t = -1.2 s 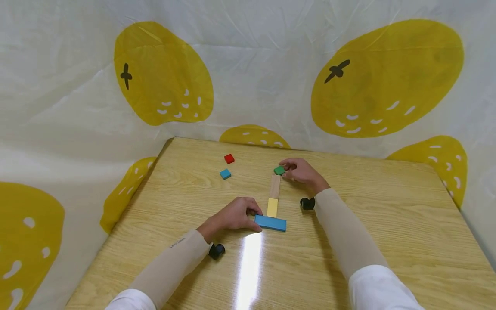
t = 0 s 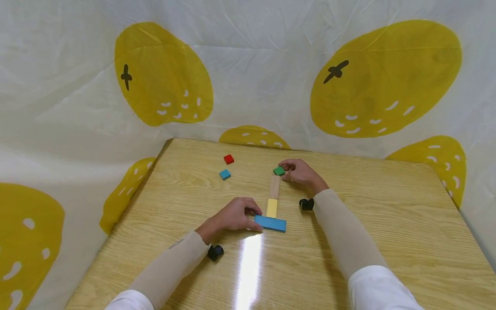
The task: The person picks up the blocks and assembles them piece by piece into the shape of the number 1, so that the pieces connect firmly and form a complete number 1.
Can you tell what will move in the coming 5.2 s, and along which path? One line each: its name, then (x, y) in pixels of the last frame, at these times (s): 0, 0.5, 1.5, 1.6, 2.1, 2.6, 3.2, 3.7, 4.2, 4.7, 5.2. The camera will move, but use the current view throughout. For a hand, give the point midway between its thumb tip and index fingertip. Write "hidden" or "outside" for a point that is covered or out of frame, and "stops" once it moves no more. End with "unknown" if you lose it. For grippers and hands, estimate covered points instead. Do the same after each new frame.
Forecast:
small blue square block: (225, 174) (225, 174) (225, 174) (225, 174) (225, 174) (226, 174) (227, 174) (232, 172) (242, 171) (250, 171) (255, 170)
left hand: (267, 224) (259, 206) (227, 178) (226, 176) (226, 175) (228, 177) (229, 178) (235, 176) (245, 174) (252, 174) (258, 173)

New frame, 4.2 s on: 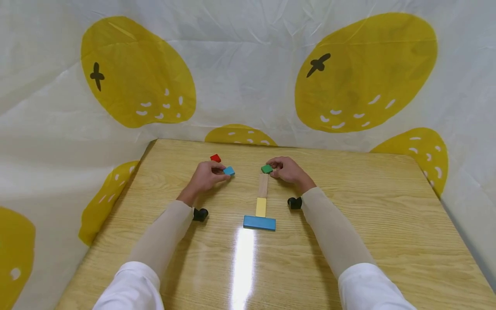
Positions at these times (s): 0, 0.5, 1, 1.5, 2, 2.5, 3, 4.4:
small blue square block: (229, 171) (236, 170) (242, 169) (246, 169) (250, 169) (252, 169) (255, 169) (257, 170)
left hand: (232, 174) (240, 173) (245, 172) (249, 172) (253, 171) (256, 171) (259, 171) (261, 172)

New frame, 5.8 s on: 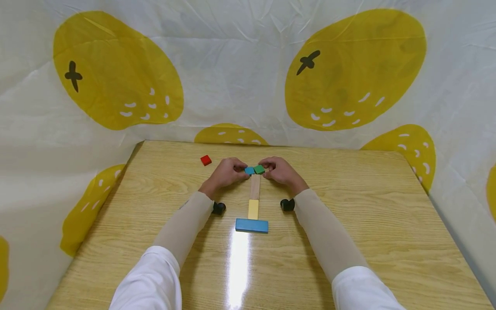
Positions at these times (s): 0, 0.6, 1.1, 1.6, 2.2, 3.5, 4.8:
left hand: (254, 172) (253, 171) (250, 170) (239, 167) (225, 164) (208, 161) (216, 165)

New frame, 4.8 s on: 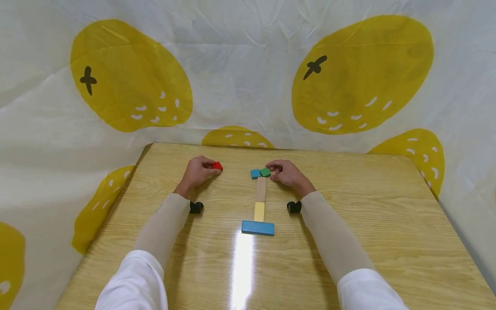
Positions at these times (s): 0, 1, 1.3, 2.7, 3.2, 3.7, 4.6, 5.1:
red square block: (217, 166) (227, 170) (228, 171) (236, 174) (239, 175) (242, 176) (246, 175) (247, 176)
left hand: (223, 168) (232, 172) (234, 172) (242, 176) (245, 176) (248, 178) (251, 178) (253, 178)

